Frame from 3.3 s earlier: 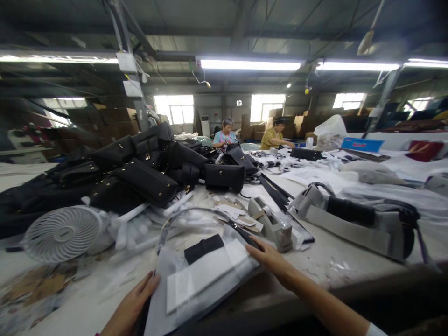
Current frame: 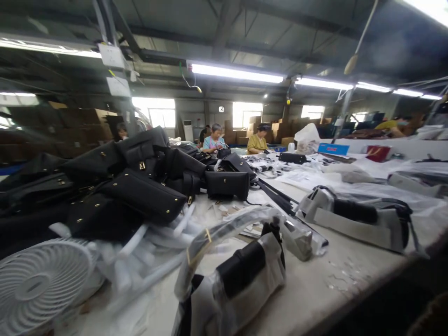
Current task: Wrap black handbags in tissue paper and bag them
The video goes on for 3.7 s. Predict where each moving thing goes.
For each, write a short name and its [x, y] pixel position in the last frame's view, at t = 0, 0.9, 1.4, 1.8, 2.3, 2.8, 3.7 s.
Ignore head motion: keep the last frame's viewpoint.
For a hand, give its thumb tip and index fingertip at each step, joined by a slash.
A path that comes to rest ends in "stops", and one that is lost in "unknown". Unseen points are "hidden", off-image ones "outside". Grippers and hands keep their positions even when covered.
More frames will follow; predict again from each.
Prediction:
black handbag wrapped in tissue paper: [237, 282] [237, 282] [237, 282] [237, 282] [237, 282] [237, 282] [238, 302]
coiled black shoulder strap: hidden [286, 327] [275, 320] [246, 273] [263, 263] [253, 261] [258, 252]

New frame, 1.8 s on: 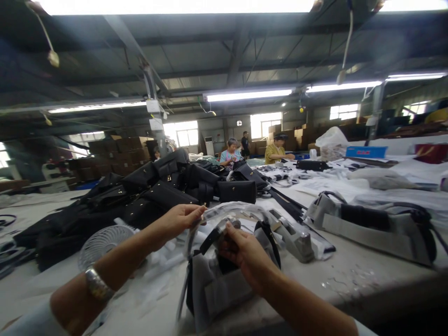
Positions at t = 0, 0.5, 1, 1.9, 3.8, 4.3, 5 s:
black handbag wrapped in tissue paper: [224, 278] [224, 278] [224, 278] [234, 279] hidden hidden [226, 260]
coiled black shoulder strap: [220, 237] [226, 229] [223, 229] [226, 224] hidden hidden [210, 224]
small cardboard strip: hidden hidden hidden hidden hidden [250, 223] [248, 232]
left hand: [210, 206]/[210, 215] [221, 210]/[219, 213] [218, 213]/[219, 220] [224, 215]/[227, 220] unknown
right hand: [226, 222]/[220, 234] [220, 219]/[215, 220] [219, 226]/[213, 217] [228, 209]/[220, 218] [260, 221]/[256, 218] [254, 227]/[257, 225] [259, 240]/[256, 246]

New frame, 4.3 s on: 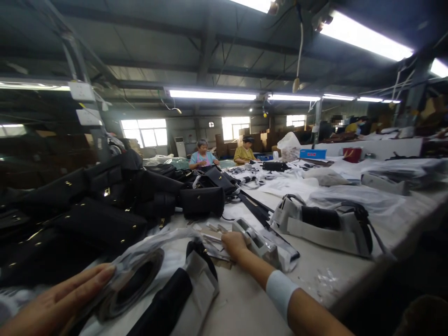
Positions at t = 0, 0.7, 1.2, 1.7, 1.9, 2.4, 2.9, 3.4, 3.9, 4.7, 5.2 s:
coiled black shoulder strap: hidden [127, 289] [121, 319] outside [109, 334] outside outside outside outside outside hidden
small cardboard strip: [216, 239] [199, 280] [127, 293] [138, 321] [125, 302] [120, 311] [122, 319] [112, 329] [108, 333] outside outside
right hand: [220, 244]/[224, 240] [212, 295]/[210, 299] [128, 312]/[124, 320] [142, 297]/[127, 302] [135, 299]/[128, 299] [129, 310]/[124, 318] [150, 311]/[137, 306] outside/[130, 331] outside/[116, 335] outside outside/[129, 318]

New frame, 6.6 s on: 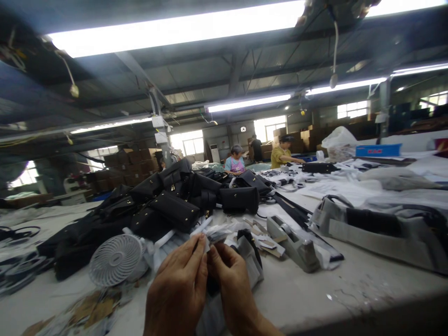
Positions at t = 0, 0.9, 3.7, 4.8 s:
right hand: [210, 247]/[204, 247] [212, 246]/[205, 247] [274, 262]/[271, 262] [204, 255]/[206, 277]

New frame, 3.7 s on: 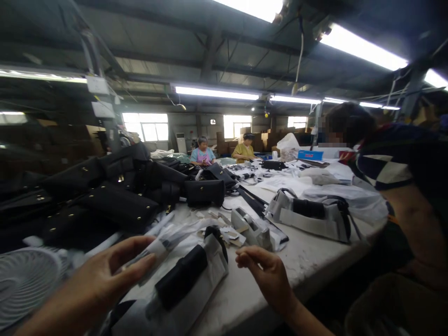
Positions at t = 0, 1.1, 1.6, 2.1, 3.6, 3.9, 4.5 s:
black handbag wrapped in tissue paper: hidden [161, 327] [161, 329] [169, 326] [164, 335] [178, 307] [185, 284]
coiled black shoulder strap: hidden [155, 282] [158, 285] [163, 282] [158, 272] [146, 257] [175, 251]
small cardboard strip: hidden [156, 263] [158, 265] [158, 268] [160, 254] [145, 238] [172, 236]
right hand: [241, 257]/[238, 257] [159, 270]/[161, 296] [161, 282]/[154, 289] [159, 285]/[156, 275] [173, 273]/[162, 264] [215, 250]/[218, 233] [208, 244]/[217, 223]

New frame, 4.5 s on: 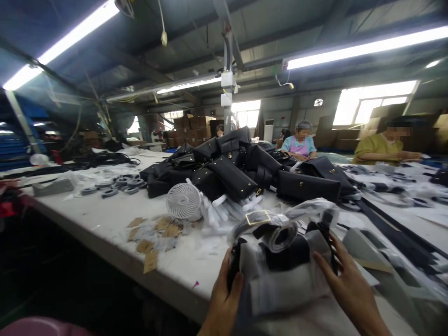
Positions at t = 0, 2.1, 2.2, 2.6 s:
black handbag wrapped in tissue paper: [281, 273] [285, 251] stops
left hand: [238, 274]/[231, 251] [148, 247]/[146, 247] [153, 245]/[149, 246] [159, 225]/[156, 227]

